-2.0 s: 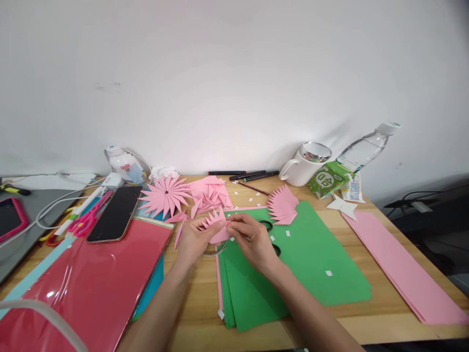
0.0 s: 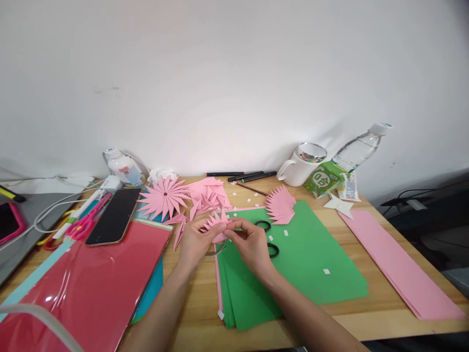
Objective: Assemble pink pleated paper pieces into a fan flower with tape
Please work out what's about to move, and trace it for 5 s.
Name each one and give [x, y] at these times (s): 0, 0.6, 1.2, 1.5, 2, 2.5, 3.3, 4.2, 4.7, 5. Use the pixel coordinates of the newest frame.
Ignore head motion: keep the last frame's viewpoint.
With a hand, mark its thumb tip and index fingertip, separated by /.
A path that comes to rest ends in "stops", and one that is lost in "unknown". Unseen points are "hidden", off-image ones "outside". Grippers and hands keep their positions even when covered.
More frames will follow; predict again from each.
left hand: [226, 225]/[222, 229] [227, 225]/[221, 227] [227, 229]/[223, 225] [227, 230]/[225, 224] [226, 230]/[223, 225] [224, 224]/[219, 225] [221, 220]/[219, 219] [228, 226]/[226, 215] [224, 224]/[222, 205] [227, 228]/[222, 204]
right hand: [224, 230]/[225, 230] [227, 227]/[227, 231] [228, 229]/[234, 227] [227, 230]/[230, 228] [228, 230]/[231, 228] [229, 225]/[231, 219] [229, 227]/[229, 227] [228, 233]/[230, 234] [229, 228]/[229, 228] [230, 227]/[229, 223]

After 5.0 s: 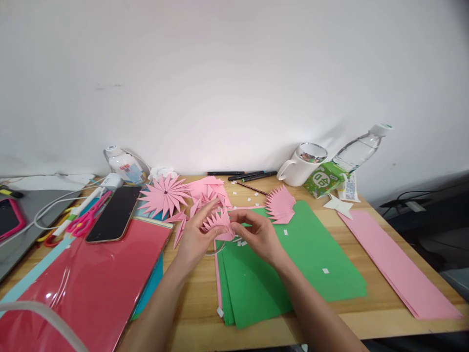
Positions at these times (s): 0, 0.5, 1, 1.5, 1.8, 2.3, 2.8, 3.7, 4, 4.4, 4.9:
left hand: [227, 227]/[222, 202] [221, 218]/[217, 219] [222, 222]/[220, 211] [224, 223]/[227, 221] [226, 224]/[228, 225] [226, 225]/[228, 227] [221, 221]/[216, 215] [223, 223]/[225, 221] [224, 225]/[230, 228] [226, 229]/[234, 230] [226, 229]/[234, 229]
right hand: [230, 225]/[229, 222] [247, 212]/[244, 212] [232, 228]/[226, 228] [233, 227]/[228, 232] [233, 226]/[228, 231] [235, 227]/[229, 231] [233, 229]/[227, 233] [234, 228]/[230, 234] stops

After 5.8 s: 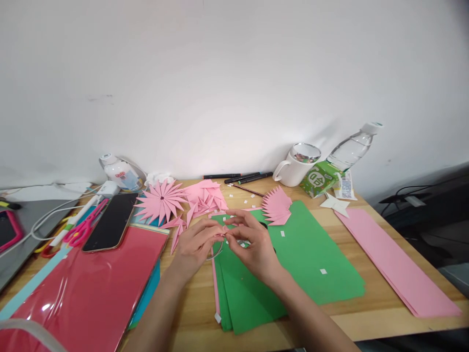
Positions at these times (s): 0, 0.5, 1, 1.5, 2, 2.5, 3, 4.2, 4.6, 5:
pink pleated paper fan section: [218, 234] [217, 231] [202, 221] [208, 226] [208, 226] [206, 225] [207, 225] [214, 228] stops
small folded pink paper petal: hidden hidden [228, 222] [231, 222] [233, 222] [235, 222] [236, 211] [222, 221] stops
left hand: [218, 233]/[227, 237] [219, 231]/[223, 233] [208, 218]/[201, 210] unknown
right hand: [229, 234]/[224, 242] [231, 231]/[230, 240] [238, 226]/[231, 231] [221, 233]/[219, 224] [220, 233]/[220, 224] [243, 225]/[240, 221] [239, 216]/[238, 214] [226, 231]/[224, 223] stops

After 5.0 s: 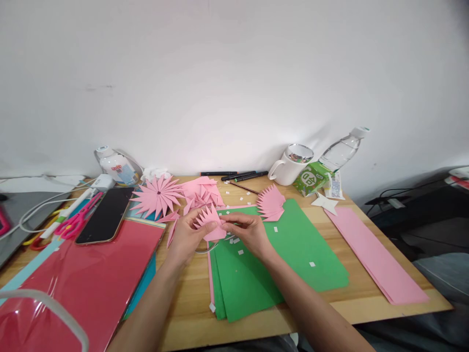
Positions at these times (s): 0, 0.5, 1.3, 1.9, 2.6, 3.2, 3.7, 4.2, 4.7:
pink pleated paper fan section: [210, 222] [210, 223] [210, 223] [208, 222] [196, 212] [199, 215] stops
small white tape piece: hidden hidden hidden hidden [229, 233] [227, 232] [228, 229] [226, 224] [220, 225]
left hand: [221, 224]/[216, 213] [219, 222]/[215, 214] [219, 222]/[214, 214] [217, 220]/[213, 213] [204, 211]/[196, 207] [207, 213]/[200, 209] stops
right hand: [221, 226]/[220, 219] [221, 229]/[218, 218] [222, 226]/[214, 217] [221, 228]/[213, 218] [238, 225]/[233, 222] [230, 232]/[228, 228] [230, 227]/[231, 232] [230, 224]/[229, 226] [224, 225]/[220, 225]

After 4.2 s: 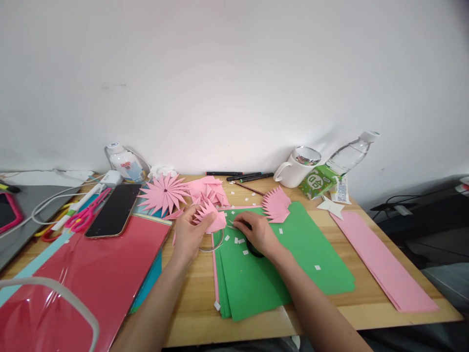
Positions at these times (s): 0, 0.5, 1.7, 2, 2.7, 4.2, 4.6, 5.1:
pink pleated paper fan section: [210, 215] [209, 215] [212, 215] [213, 215] [212, 217] [215, 218] [213, 219] [218, 210]
small white tape piece: [232, 223] [227, 223] [223, 218] [223, 219] [224, 219] hidden hidden hidden
left hand: [217, 213]/[210, 210] [215, 212]/[209, 210] [220, 214]/[212, 211] [220, 214]/[212, 211] [221, 215]/[216, 213] [221, 216]/[216, 211] [221, 218]/[213, 210] [229, 218]/[227, 220]
right hand: [235, 223]/[234, 226] [231, 223]/[227, 224] [226, 219]/[224, 221] [226, 219]/[227, 219] [227, 219]/[227, 222] [225, 221]/[224, 215] [219, 228]/[220, 223] [224, 223]/[230, 218]

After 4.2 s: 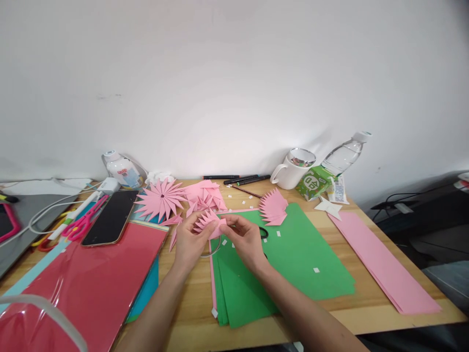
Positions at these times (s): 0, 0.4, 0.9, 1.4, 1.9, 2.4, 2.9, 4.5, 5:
pink pleated paper fan section: [210, 223] [209, 224] [214, 214] [211, 216] [211, 216] [220, 221] [222, 222] [206, 207] [214, 209]
left hand: [217, 221]/[212, 216] [217, 223]/[209, 215] [224, 223]/[223, 224] [224, 224]/[221, 222] [223, 226]/[218, 223] [230, 233]/[224, 230] [228, 238]/[226, 215] [211, 213]/[212, 217] [219, 220]/[218, 223]
right hand: [220, 226]/[220, 219] [215, 234]/[216, 228] [219, 228]/[226, 223] [223, 225]/[225, 223] [218, 229]/[221, 225] [223, 227]/[226, 226] [230, 244]/[222, 216] unknown

